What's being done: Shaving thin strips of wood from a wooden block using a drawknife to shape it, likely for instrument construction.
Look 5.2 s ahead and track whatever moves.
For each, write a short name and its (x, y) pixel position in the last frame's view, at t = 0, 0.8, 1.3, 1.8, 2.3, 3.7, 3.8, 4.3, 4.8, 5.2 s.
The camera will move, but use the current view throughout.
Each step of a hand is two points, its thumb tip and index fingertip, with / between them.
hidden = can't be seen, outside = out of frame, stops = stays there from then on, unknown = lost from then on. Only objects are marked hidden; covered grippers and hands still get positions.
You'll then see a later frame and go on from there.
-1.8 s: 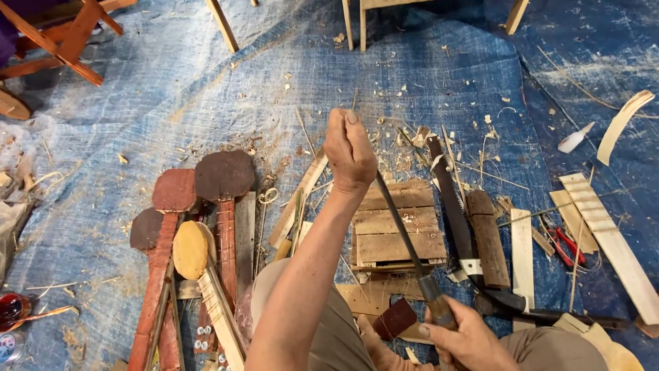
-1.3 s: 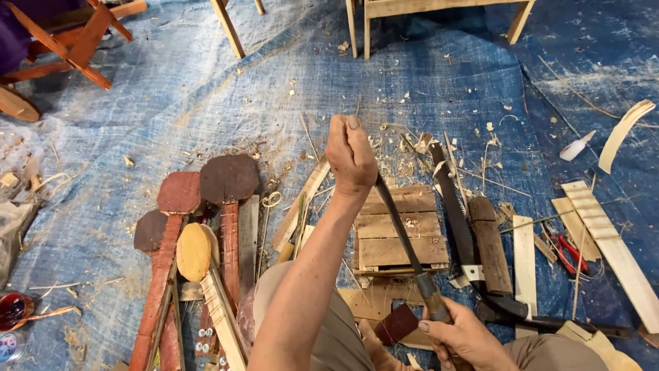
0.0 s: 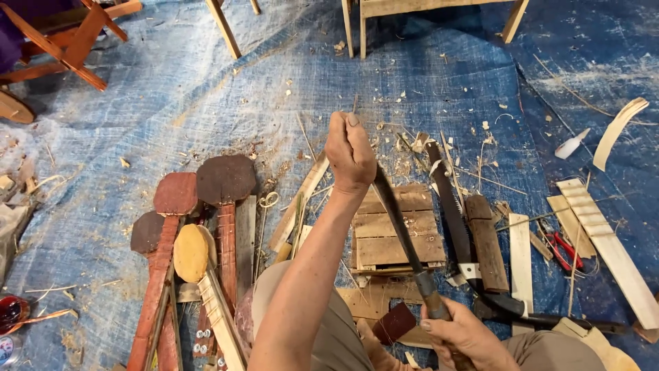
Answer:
left hand: (352, 121)/(359, 131) (351, 123)/(360, 130) (360, 123)/(364, 134) (355, 124)/(362, 134) (356, 123)/(363, 133) (370, 125)/(373, 133) (368, 128)/(374, 131) (374, 126)/(376, 132) (358, 123)/(364, 131) (381, 119)/(378, 133)
right hand: (423, 324)/(423, 320) (427, 334)/(429, 329) (435, 330)/(431, 322) (420, 328)/(426, 323) (427, 333)/(429, 328) (439, 327)/(432, 321) (432, 329)/(430, 324) (430, 332)/(430, 325) (429, 336)/(429, 330) (435, 330)/(433, 323)

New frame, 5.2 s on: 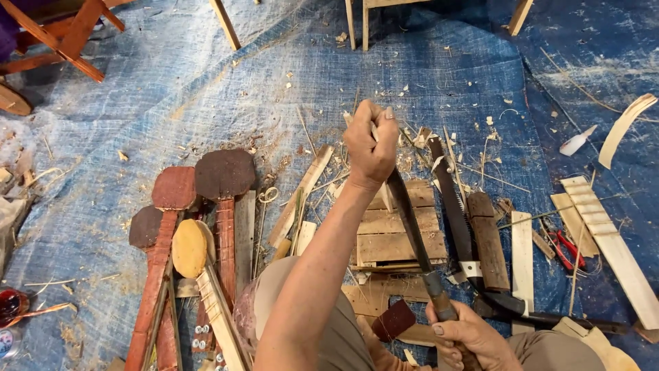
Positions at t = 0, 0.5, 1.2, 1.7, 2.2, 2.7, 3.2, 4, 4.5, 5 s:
left hand: (388, 114)/(385, 129) (386, 118)/(387, 130) (382, 112)/(381, 128) (380, 107)/(381, 126) (378, 119)/(379, 132) (382, 110)/(380, 126) (376, 113)/(377, 125) (372, 109)/(373, 123) (377, 111)/(378, 123) (390, 122)/(388, 130)
right hand: (436, 328)/(434, 320) (434, 324)/(432, 319) (421, 320)/(427, 318) (421, 315)/(425, 313) (420, 322)/(421, 319) (435, 318)/(430, 310) (420, 317)/(422, 313) (424, 322)/(429, 317) (425, 319)/(425, 312) (419, 314)/(422, 312)

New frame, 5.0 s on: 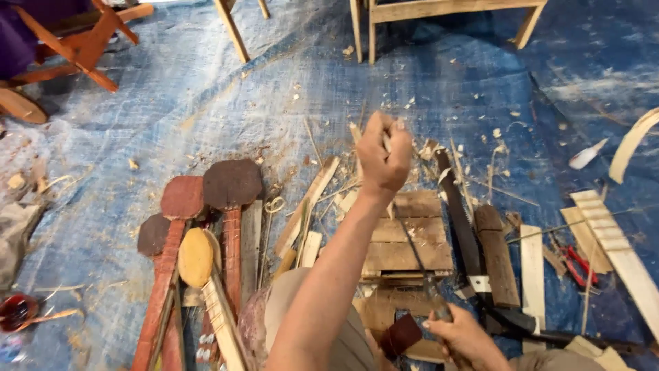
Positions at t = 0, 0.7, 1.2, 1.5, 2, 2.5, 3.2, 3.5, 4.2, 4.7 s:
long curved knife with wooden handle: (423, 270) (424, 261) (425, 262) (433, 264) (427, 264) (427, 266) (427, 268) (428, 267) (445, 270) (427, 271)
thin pale wood strip: (391, 208) (390, 199) (390, 201) (391, 197) (394, 199) (391, 202) (388, 202) (392, 199) (398, 194) (395, 202)
left hand: (399, 131)/(397, 139) (388, 126)/(387, 138) (389, 127)/(387, 139) (386, 123)/(387, 136) (392, 124)/(392, 137) (391, 128)/(390, 142) (387, 128)/(387, 138) (384, 127)/(386, 135) (383, 125)/(385, 139) (390, 134)/(391, 141)
right hand: (427, 323)/(430, 321) (431, 319)/(430, 316) (431, 320)/(432, 317) (434, 324)/(437, 321) (431, 322)/(432, 318) (438, 325)/(434, 322) (431, 328)/(431, 324) (431, 320)/(434, 322) (447, 335)/(449, 333) (432, 330)/(435, 331)

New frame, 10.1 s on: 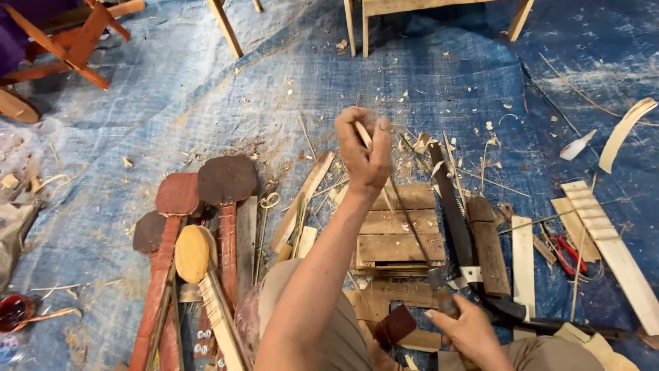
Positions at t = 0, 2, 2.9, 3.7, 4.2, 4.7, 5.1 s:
long curved knife with wooden handle: (429, 264) (494, 292) (494, 292) (494, 292) (497, 278) (491, 274) (438, 256)
thin pale wood strip: (379, 179) (399, 185) (441, 185) (456, 183) (403, 191) (369, 168) (368, 168)
left hand: (382, 121)/(369, 111) (337, 118)/(360, 108) (419, 164)/(418, 155) (446, 196)/(445, 191) (329, 118)/(347, 126) (333, 115)/(343, 118) (334, 114)/(338, 116)

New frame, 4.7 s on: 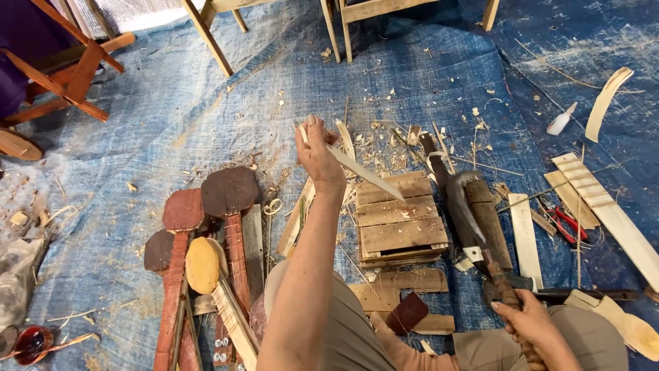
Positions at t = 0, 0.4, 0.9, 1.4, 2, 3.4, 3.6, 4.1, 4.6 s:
long curved knife with wooden handle: (488, 258) (432, 245) (409, 245) (399, 247) (409, 244) stops
left hand: (311, 120)/(322, 122) (312, 119)/(317, 120) (317, 123)/(323, 132) (313, 118)/(322, 129) (319, 125)/(326, 134) (330, 120)/(333, 135) stops
right hand: (497, 307)/(506, 299) (451, 307)/(448, 302) (423, 303)/(428, 304) (422, 317)/(418, 306) (426, 307)/(429, 307) (427, 312)/(434, 312) (426, 318)/(427, 310) stops

